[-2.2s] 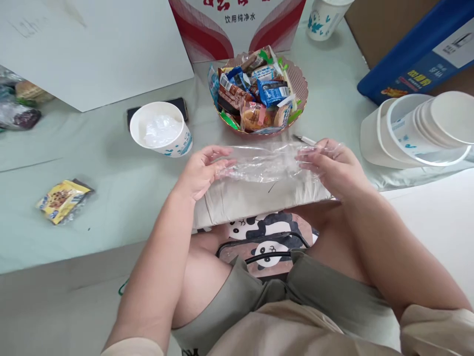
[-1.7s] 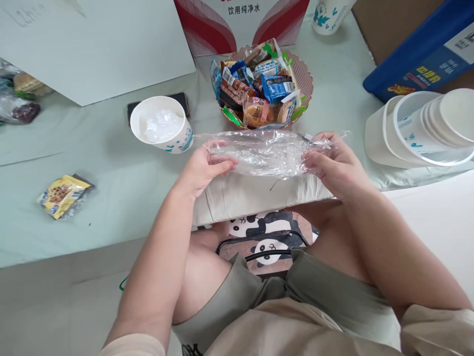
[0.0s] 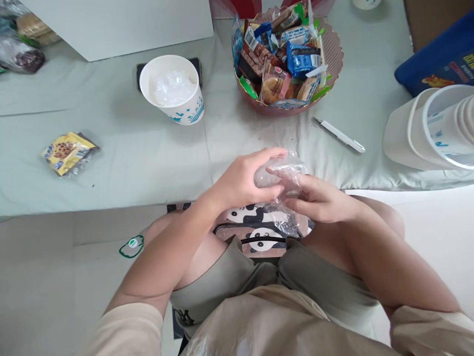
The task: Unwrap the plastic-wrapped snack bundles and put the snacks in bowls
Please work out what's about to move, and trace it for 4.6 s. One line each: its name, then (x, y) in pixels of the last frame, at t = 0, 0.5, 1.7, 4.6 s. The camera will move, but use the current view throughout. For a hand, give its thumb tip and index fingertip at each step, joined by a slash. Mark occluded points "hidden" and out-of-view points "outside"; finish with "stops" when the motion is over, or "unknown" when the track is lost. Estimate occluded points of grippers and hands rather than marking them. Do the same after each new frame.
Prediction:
clear plastic wrap: (285, 186) (285, 163) (251, 142) (170, 83)
clear plastic wrap: (73, 156) (73, 156) (73, 156) (259, 137)
left hand: (280, 188)/(291, 158) (284, 167)/(279, 151) (232, 148)/(229, 132) (261, 128)/(255, 117)
right hand: (283, 205)/(258, 183) (274, 166)/(282, 170) (251, 147)/(254, 136) unknown

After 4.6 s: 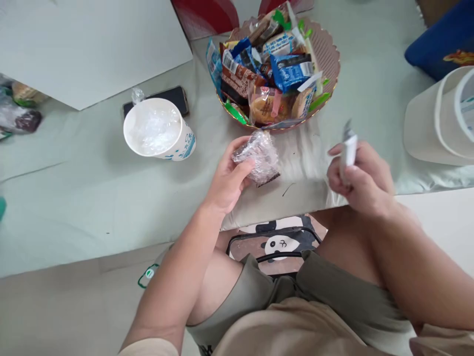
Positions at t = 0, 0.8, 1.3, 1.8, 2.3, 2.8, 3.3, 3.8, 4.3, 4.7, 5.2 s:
clear plastic wrap: (258, 156) (255, 161) (266, 163) (269, 185) (274, 195) (281, 186) (291, 183) (301, 187) (277, 176) (285, 186) (297, 209)
yellow cookie packet: hidden hidden hidden hidden hidden hidden hidden hidden (273, 181) (273, 191) (278, 211)
dark brown snack packet: (259, 162) (258, 165) (259, 162) (258, 179) (268, 187) (265, 179) (272, 183) (282, 183) (275, 164) (278, 173) (278, 186)
white utility knife: hidden (273, 173) (293, 193) (339, 144) (346, 151) stops
left hand: (257, 159)/(249, 143) (254, 153)/(250, 144) (250, 152)/(245, 143) (254, 177)/(246, 168) (255, 177)/(256, 169) (243, 171)/(247, 166) (280, 190)/(277, 174) (273, 178)/(272, 185) (196, 160)/(198, 169) (234, 162)/(229, 160) (248, 213)/(254, 201)

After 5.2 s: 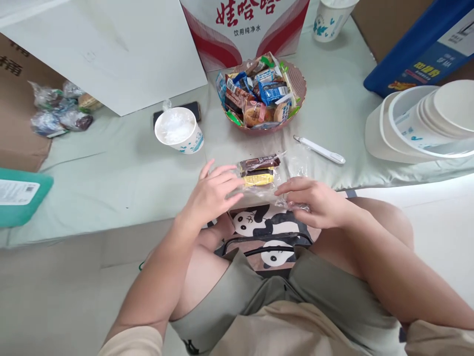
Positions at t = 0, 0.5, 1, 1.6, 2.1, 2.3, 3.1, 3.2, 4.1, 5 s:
clear plastic wrap: (268, 178) (260, 192) (244, 197) (241, 194) (235, 190) (238, 185) (259, 180) (259, 181) (258, 180) (255, 179)
yellow cookie packet: (258, 179) (258, 179) (250, 188) (251, 184) (246, 177) (257, 165) (267, 115) stops
dark brown snack packet: (259, 163) (259, 163) (247, 176) (246, 176) (243, 169) (252, 159) (277, 101) (276, 101) (253, 85) (251, 87)
left hand: (238, 191)/(243, 184) (242, 210)/(235, 215) (225, 179)/(228, 172) (219, 163)/(225, 168) (218, 150)/(223, 165) (215, 148)/(220, 162) (237, 149)/(239, 168) (238, 149)/(239, 168) (237, 150)/(239, 169) (221, 149)/(221, 162)
right hand: (296, 208)/(296, 214) (279, 180)/(274, 183) (258, 189)/(247, 171) (255, 185)/(250, 172) (256, 181)/(249, 166) (266, 174)/(259, 161) (284, 120)/(278, 105) (278, 120)/(279, 103) (256, 85)/(263, 71) (293, 161)/(289, 158)

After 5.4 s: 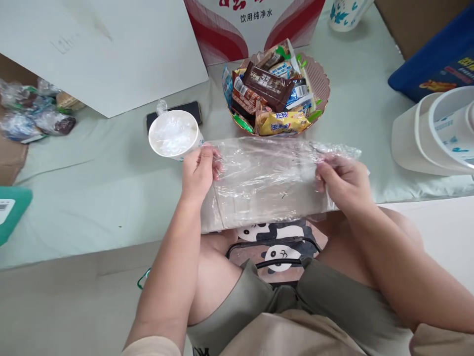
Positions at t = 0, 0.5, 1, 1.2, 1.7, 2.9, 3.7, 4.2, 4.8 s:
clear plastic wrap: (268, 178) (275, 185) (279, 181) (278, 186) (276, 185) (274, 177) (275, 180) (267, 187) (261, 199)
left hand: (210, 139)/(218, 158) (201, 154)/(216, 155) (237, 159)/(226, 157) (239, 167)/(222, 149) (236, 159)/(229, 159) (235, 154)/(226, 156) (230, 153)/(224, 154) (228, 163)/(223, 161) (232, 174)/(230, 171)
right hand: (313, 166)/(318, 169) (336, 157)/(334, 177) (335, 158)/(331, 159) (328, 158)/(332, 154) (354, 158)/(336, 166) (335, 149)/(343, 150) (331, 165)/(343, 145) (316, 197)/(313, 177) (294, 182)/(299, 186)

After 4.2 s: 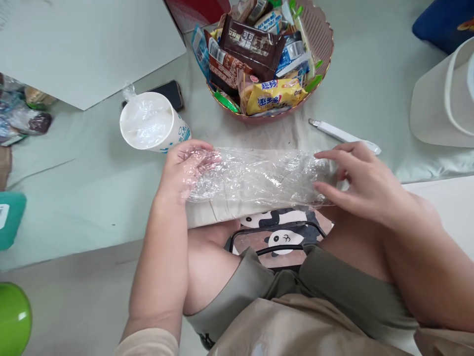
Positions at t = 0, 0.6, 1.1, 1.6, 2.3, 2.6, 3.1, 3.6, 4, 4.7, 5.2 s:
clear plastic wrap: (259, 177) (253, 190) (272, 178) (257, 183) (270, 142) (266, 152) (272, 199) (268, 185) (266, 169) (275, 165) (265, 177)
left hand: (213, 152)/(207, 150) (219, 165)/(215, 161) (235, 169)/(226, 140) (235, 161)/(228, 142) (264, 171)/(261, 162) (249, 162)/(251, 155) (250, 175)/(255, 175) (232, 166)/(242, 165) (247, 166)/(242, 140) (253, 165)/(257, 159) (246, 169)/(246, 162)
right hand: (315, 185)/(312, 162) (290, 169)/(295, 174) (307, 176)/(321, 180) (291, 196)/(280, 172) (286, 157)/(291, 155) (285, 167)/(272, 161) (281, 177)/(281, 184) (296, 160)/(284, 148) (281, 172)/(290, 127) (285, 163)/(281, 159) (296, 173)/(288, 187)

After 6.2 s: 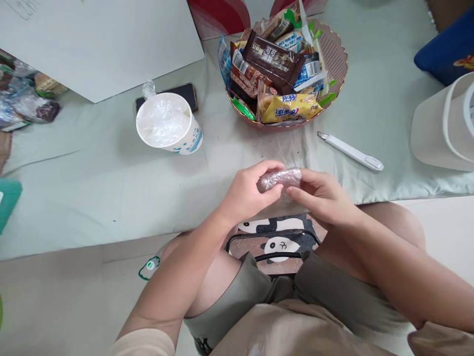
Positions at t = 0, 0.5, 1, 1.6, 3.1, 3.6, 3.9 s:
clear plastic wrap: (281, 179) (271, 191) (150, 128) (182, 124) (297, 25) outside outside
yellow cookie packet: (289, 108) (289, 108) (289, 108) hidden (398, 99) (391, 86) (391, 66)
dark brown snack packet: (273, 61) (273, 61) (273, 61) (273, 61) (371, 57) (366, 45) (378, 16)
white paper cup with blue print: (169, 124) (169, 124) (158, 128) (188, 124) (291, 35) outside outside
pink scalloped snack bowl: (284, 73) (284, 73) (284, 73) (284, 73) (372, 76) (365, 65) (375, 40)
left hand: (281, 186)/(287, 172) (217, 175)/(220, 174) (138, 130)/(136, 119) (171, 130)/(171, 125) (275, 31)/(280, 32) outside outside
right hand: (283, 187)/(281, 188) (275, 193)/(282, 192) (160, 131)/(163, 136) (217, 126)/(209, 126) (382, 131)/(401, 134) (360, 125)/(385, 125) (358, 106)/(375, 106)

